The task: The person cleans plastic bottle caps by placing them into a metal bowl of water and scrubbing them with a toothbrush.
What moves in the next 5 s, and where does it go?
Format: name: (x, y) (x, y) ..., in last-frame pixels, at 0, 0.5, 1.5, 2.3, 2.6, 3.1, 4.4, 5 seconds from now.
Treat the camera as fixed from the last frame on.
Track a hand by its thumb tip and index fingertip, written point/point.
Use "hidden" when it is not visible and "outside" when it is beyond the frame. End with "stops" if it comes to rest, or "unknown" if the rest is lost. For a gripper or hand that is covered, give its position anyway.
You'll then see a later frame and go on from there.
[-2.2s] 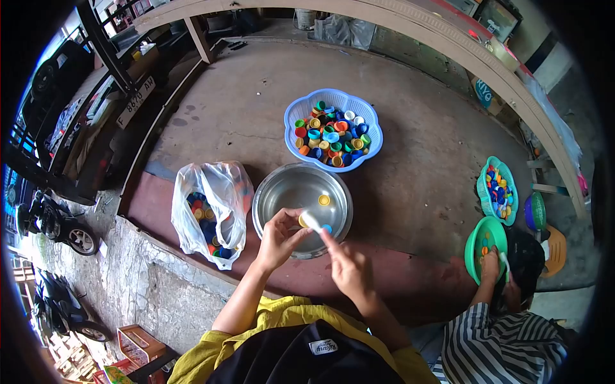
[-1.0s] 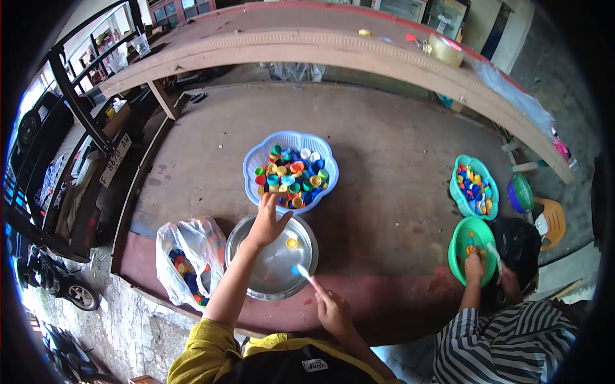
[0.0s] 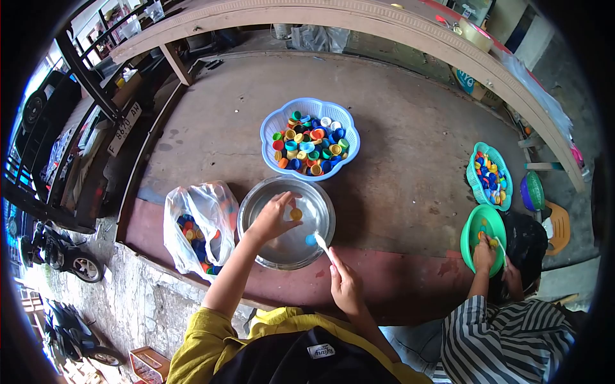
white and pink toothbrush: (327, 251) (330, 248) (298, 245) (303, 245) (308, 240) (312, 234) (302, 241) (313, 228)
yellow bottle cap: (296, 214) (286, 208) (289, 231) (291, 229) (291, 232) (290, 231) (287, 224) (281, 233)
left hand: (299, 222)/(299, 199) (288, 218)/(290, 194) (288, 243)/(270, 205) (291, 241)/(270, 208) (291, 241)/(271, 211) (287, 241)/(263, 209) (282, 231)/(283, 216) (266, 226)/(289, 232)
right hand: (331, 267)/(332, 248) (335, 267)/(335, 248) (316, 262)/(301, 246) (316, 261)/(307, 243) (319, 255)/(310, 237) (322, 250)/(312, 230) (305, 254)/(302, 235) (315, 250)/(311, 228)

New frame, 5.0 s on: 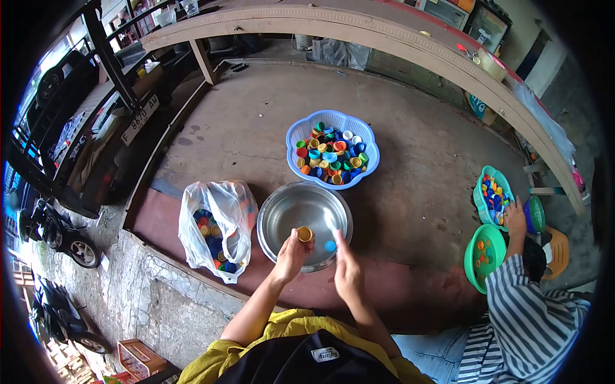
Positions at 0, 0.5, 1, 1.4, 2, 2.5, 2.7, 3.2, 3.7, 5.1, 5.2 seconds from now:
white and pink toothbrush: (337, 231) (339, 232) (345, 228) (326, 239) (356, 233) (349, 257) (352, 257) (359, 255) (355, 256) (334, 231) (324, 241)
yellow bottle cap: (305, 234) (308, 236) (309, 236) (313, 236) (301, 231) (323, 170) (329, 151) (331, 149) (331, 149) hidden hidden
light blue bottle cap: (330, 246) (330, 246) (330, 246) (330, 246) (330, 246) (330, 246) (330, 246) (334, 246) (315, 229) (323, 233) (323, 231)
left hand: (291, 226)/(313, 234) (296, 230)/(315, 238) (296, 228)/(316, 238) (301, 227)/(319, 238) (289, 223)/(312, 230) (322, 205)/(317, 210) (324, 148)/(323, 154) (328, 253)/(337, 238) (314, 237)/(318, 224) (320, 242)/(306, 209) (320, 240)/(304, 207)
right hand: (337, 252)/(336, 231) (336, 254)/(338, 230) (343, 248)/(347, 226) (338, 261)/(331, 239) (357, 252)/(359, 230) (349, 276)/(352, 257) (355, 277)/(357, 258) (358, 274)/(363, 256) (356, 273)/(359, 255) (345, 251)/(338, 229) (339, 259)/(329, 240)

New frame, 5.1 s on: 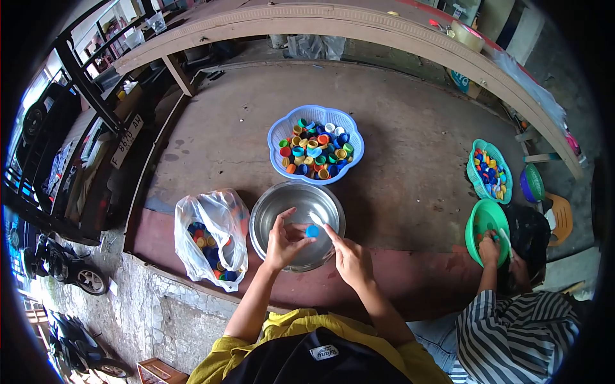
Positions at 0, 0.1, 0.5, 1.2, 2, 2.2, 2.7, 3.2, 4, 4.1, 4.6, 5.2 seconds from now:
white and pink toothbrush: (325, 228) (315, 239) (333, 229) (322, 231) (329, 231) (318, 241) (324, 234) (311, 239) (304, 235) (324, 217) (319, 209) (315, 215)
light blue bottle cap: (312, 231) (312, 230) (306, 229) (306, 229) (300, 227) (301, 228) (297, 225) (296, 223) (298, 225) (296, 225) (301, 229) (304, 237)
left hand: (312, 240)/(294, 209) (312, 238)/(292, 207) (307, 237)/(288, 212) (306, 238)/(288, 212) (301, 236)/(281, 207) (300, 237)/(282, 204) (287, 224)/(289, 208) (288, 222)/(297, 209) (289, 224)/(297, 210) (286, 224)/(295, 210) (293, 224)/(303, 211) (305, 244)/(301, 231)
right hand: (338, 246)/(327, 225) (333, 255)/(320, 238) (343, 247)/(337, 228) (337, 249)/(326, 230) (341, 251)/(332, 231) (338, 254)/(322, 240) (339, 251)/(326, 234) (329, 256)/(314, 239) (324, 253)/(308, 235) (333, 241)/(325, 219) (313, 231)/(312, 225) (319, 232)/(315, 230)

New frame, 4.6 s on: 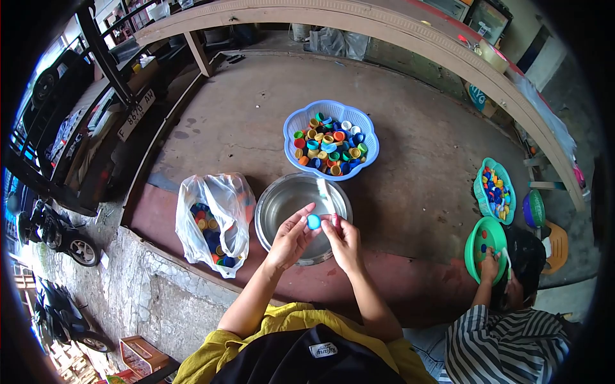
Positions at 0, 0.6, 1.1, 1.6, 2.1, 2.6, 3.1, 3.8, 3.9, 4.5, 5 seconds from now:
white and pink toothbrush: (331, 204) (325, 210) (321, 227) (321, 230) (327, 231) (325, 230) (341, 222) (343, 214) (327, 227) (334, 233) (342, 237)
light blue bottle cap: (313, 222) (314, 230) (310, 225) (309, 224) (310, 227) (311, 227) (303, 208) (310, 223) (309, 223) (307, 212) hidden
left hand: (303, 216)/(314, 204) (312, 237)/(310, 224) (307, 225)/(314, 225) (304, 227)/(310, 225) (306, 228)/(311, 226) (307, 229)/(311, 221) (286, 199)/(308, 208) (298, 216)/(315, 224) (299, 215)/(315, 224) (298, 204)/(309, 212) (297, 162)/(298, 164)
right hand: (323, 225)/(321, 220) (327, 227)/(323, 224) (330, 248)/(329, 227) (329, 249)/(326, 230) (335, 246)/(334, 228) (334, 250)/(329, 231) (341, 244)/(343, 220) (344, 235)/(346, 212) (338, 246)/(332, 223) (338, 252)/(339, 230) (347, 256)/(345, 237)

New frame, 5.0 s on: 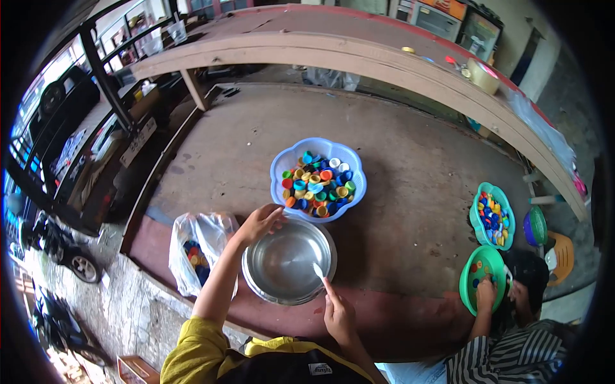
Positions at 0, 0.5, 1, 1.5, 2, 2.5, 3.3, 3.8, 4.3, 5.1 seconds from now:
white and pink toothbrush: (324, 279) (322, 283) (318, 289) (312, 292) (323, 288) (320, 289) (319, 287) (319, 285) (321, 280) (327, 283)
handful of colorful bottle caps: hidden hidden hidden hidden hidden hidden hidden (196, 249) (213, 251) (289, 266)
left hand: (279, 207)/(282, 207) (208, 265)/(207, 263) (214, 230)/(211, 224) (208, 232)/(206, 236) (205, 237)/(203, 235) (207, 245)/(205, 232) (219, 258)/(217, 245) (202, 247)/(200, 246) (209, 235)/(222, 237) (295, 253)/(294, 244)
right hand: (329, 298)/(326, 280) (328, 300)/(325, 283) (325, 306)/(323, 288) (319, 308)/(316, 291) (329, 304)/(327, 289) (325, 306)/(325, 289) (324, 304)/(324, 287) (325, 300)/(324, 284) (326, 297)/(325, 279) (330, 301)/(330, 284)

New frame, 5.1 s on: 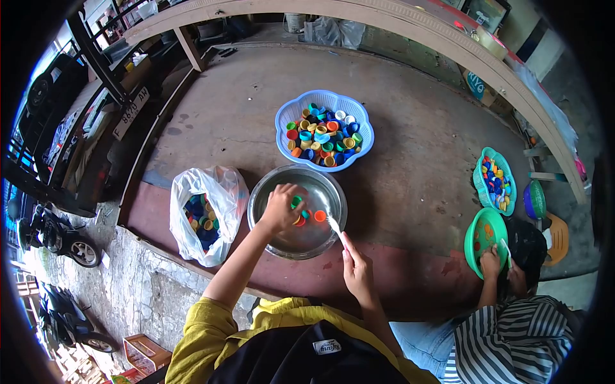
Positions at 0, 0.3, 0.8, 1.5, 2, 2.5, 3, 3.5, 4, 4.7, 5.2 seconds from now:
white and pink toothbrush: (339, 233) (340, 234) (337, 220) (309, 205) (316, 200) (311, 188) (327, 186) (346, 222) (355, 231) (355, 231) (351, 233)
large yellow bottle cap: hidden (291, 219) (303, 216) (309, 219) (307, 215) (313, 196) (322, 197) (322, 197) (322, 197) (317, 197) (311, 188)
dark blue bottle cap: hidden hidden (268, 197) (268, 197) (268, 197) (272, 196) (276, 194) (293, 199) (293, 208) hidden hidden
left hand: (304, 204)/(303, 194) (293, 225)/(295, 205) (305, 230)/(300, 209) (313, 230)/(306, 212) (297, 218)/(306, 205) (285, 206)/(288, 197) (274, 205)/(273, 195) (291, 207)/(289, 205) (295, 212)/(292, 203) (317, 207)/(319, 191) (308, 180)/(316, 180)
right hand: (343, 253)/(343, 234) (345, 253)/(345, 235) (325, 236)/(336, 214) (315, 219)/(308, 222) (313, 215)/(313, 217) (315, 198)/(322, 200) (331, 200)/(334, 191) (345, 235)/(347, 224) (352, 244)/(354, 235) (352, 243)/(354, 233) (348, 246)/(349, 236)

